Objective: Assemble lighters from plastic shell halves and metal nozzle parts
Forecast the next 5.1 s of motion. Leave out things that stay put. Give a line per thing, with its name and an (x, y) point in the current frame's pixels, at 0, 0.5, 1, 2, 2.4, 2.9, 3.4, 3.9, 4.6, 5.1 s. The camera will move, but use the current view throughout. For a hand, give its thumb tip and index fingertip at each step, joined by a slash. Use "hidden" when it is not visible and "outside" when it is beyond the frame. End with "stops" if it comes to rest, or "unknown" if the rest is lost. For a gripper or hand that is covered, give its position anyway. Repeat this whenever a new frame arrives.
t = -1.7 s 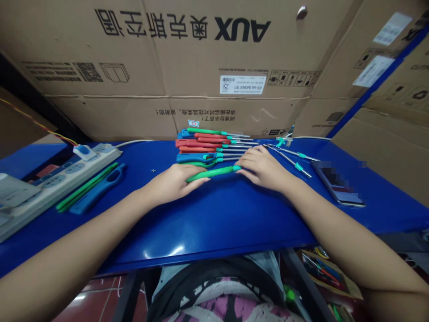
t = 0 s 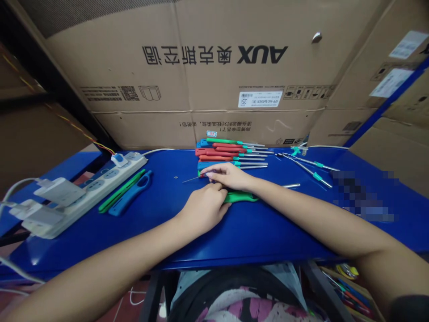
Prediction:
green lighter with metal nozzle: (240, 197) (239, 196) (247, 192) (247, 192) (247, 191) (249, 192) (246, 192) stops
small purple-handled screwdriver: (200, 177) (195, 176) (222, 147) (234, 156) (233, 160) (234, 160) (231, 168) (231, 173) (231, 181) (232, 182)
left hand: (227, 203)/(226, 199) (228, 205)/(225, 199) (237, 192)/(232, 187) (230, 180)/(227, 181) (235, 188)/(232, 189) (235, 188)/(234, 187) (235, 203)/(239, 188) stops
right hand: (206, 176)/(199, 177) (199, 178)/(197, 177) (230, 132)/(226, 141) (234, 137)/(236, 148) (226, 157)/(222, 152) (233, 160)/(224, 153) (229, 169)/(224, 165) (224, 175)/(221, 170) (221, 174)/(234, 171) (220, 174)/(231, 169)

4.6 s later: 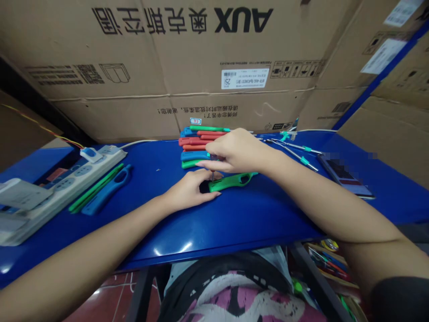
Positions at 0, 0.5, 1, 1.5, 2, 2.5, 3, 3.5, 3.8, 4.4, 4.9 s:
green lighter with metal nozzle: (231, 182) (231, 181) (229, 183) (229, 183) (229, 184) (232, 181) (209, 155) (203, 147) (203, 149) (206, 155) (209, 155)
green lighter with metal nozzle: (191, 164) (191, 164) (191, 164) (191, 164) (191, 164) (191, 164) (191, 164) (191, 164) (191, 164) (211, 171) (211, 170)
blue lighter with metal nozzle: (193, 156) (193, 156) (193, 156) (193, 156) (193, 156) (193, 156) (193, 156) (193, 156) (193, 156) (201, 164) (203, 162)
small purple-handled screwdriver: (213, 171) (214, 172) (213, 170) (214, 168) (214, 169) (213, 164) (279, 124) (282, 128) (281, 128) (276, 141) hidden
left hand: (218, 193)/(222, 180) (219, 193)/(223, 181) (219, 193)/(221, 182) (218, 193)/(222, 182) (218, 193)/(221, 182) (219, 192)/(220, 183) (199, 160)/(200, 151) (190, 151)/(188, 145) (191, 152)/(188, 144) (200, 178)/(203, 152) (204, 175)/(205, 155)
right hand: (200, 165)/(216, 160) (199, 165)/(213, 159) (206, 165)/(212, 165) (211, 168)/(216, 167) (205, 167)/(207, 165) (206, 166)/(225, 165) (267, 117)/(275, 133) (275, 129)/(281, 138) (275, 130)/(281, 137) (273, 145)/(279, 150) (254, 156)/(265, 154)

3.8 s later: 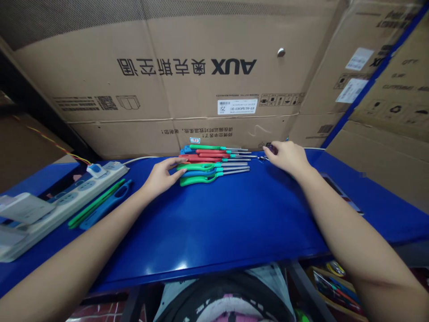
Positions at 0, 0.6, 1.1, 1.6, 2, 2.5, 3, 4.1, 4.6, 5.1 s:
green lighter with metal nozzle: (201, 179) (206, 187) (207, 186) (205, 173) (206, 178) (206, 182) stops
small purple-handled screwdriver: (271, 148) (267, 159) hidden hidden hidden hidden (262, 169) stops
blue lighter shell half: (107, 205) (107, 205) (107, 205) (107, 205) (107, 205) (107, 205) (121, 192) (224, 200) (227, 202) (230, 211)
left hand: (189, 169)/(187, 161) (197, 193)/(200, 169) (201, 190)/(202, 172) (198, 177)/(197, 162) (198, 184)/(196, 163) (201, 188)/(200, 164) (127, 198)/(110, 198) (220, 207)/(224, 193) (220, 208)/(224, 193) (224, 213)/(226, 204)
right hand: (266, 149)/(272, 155) (266, 162)/(272, 167) (248, 172)/(258, 171) (238, 173)/(244, 172) (241, 176)/(245, 175) (240, 177)/(243, 175) (238, 186)/(238, 186) (233, 211)/(233, 194) (239, 205)/(239, 198) (239, 197)/(238, 199)

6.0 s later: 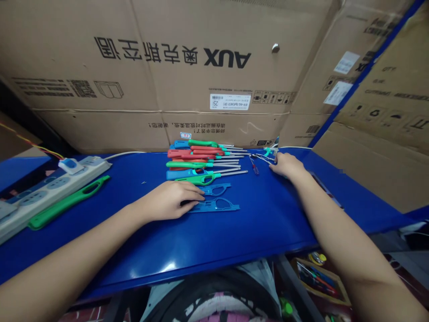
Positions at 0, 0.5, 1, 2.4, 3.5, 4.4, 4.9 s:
metal nozzle tube with wires: (269, 161) (274, 163) (234, 173) (231, 178) (229, 192) (233, 198) (232, 197)
left hand: (197, 202)/(207, 203) (186, 200)/(205, 200) (207, 214)/(208, 207) (212, 210)/(212, 197) (202, 188)/(204, 184) (205, 199)/(209, 198) (207, 201)/(207, 202)
right hand: (270, 165)/(273, 162) (267, 151)/(268, 151) (235, 177)/(236, 175) (234, 182)/(230, 180) (232, 195)/(229, 196) (235, 201)/(236, 199) (233, 202)/(236, 200)

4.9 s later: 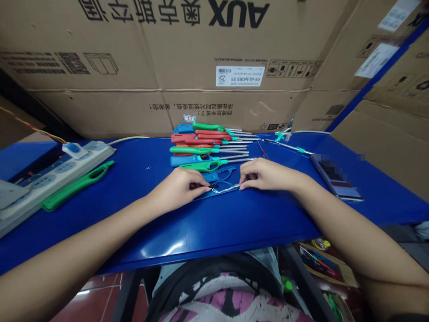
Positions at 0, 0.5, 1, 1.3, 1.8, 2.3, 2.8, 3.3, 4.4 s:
metal nozzle tube with wires: (240, 185) (239, 186) (238, 186) (237, 186) (237, 187) (238, 187) (238, 187) (244, 193) (239, 185)
left hand: (212, 188)/(212, 190) (206, 188)/(210, 192) (202, 190)/(206, 193) (203, 191)/(202, 195) (200, 195)/(202, 194) (202, 205)/(208, 192) (201, 200)/(210, 190) (209, 201)/(216, 190) (211, 188)/(210, 192)
right hand: (240, 190)/(243, 188) (240, 190)/(243, 188) (239, 186)/(241, 191) (240, 186)/(242, 191) (239, 187)/(243, 190) (239, 187)/(242, 189) (239, 189)/(244, 187) (244, 203)/(245, 195) (235, 190)/(234, 184)

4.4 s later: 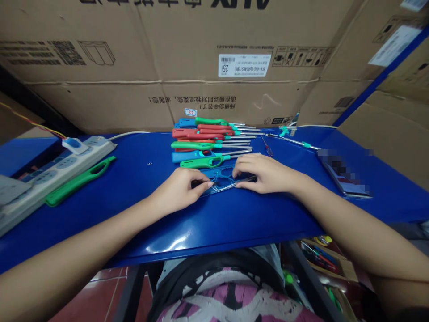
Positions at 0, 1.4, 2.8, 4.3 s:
left hand: (214, 184)/(213, 188) (215, 192)/(220, 189) stops
right hand: (238, 186)/(237, 180) (233, 189)/(232, 187) (229, 187)/(227, 188) (234, 189)/(228, 187)

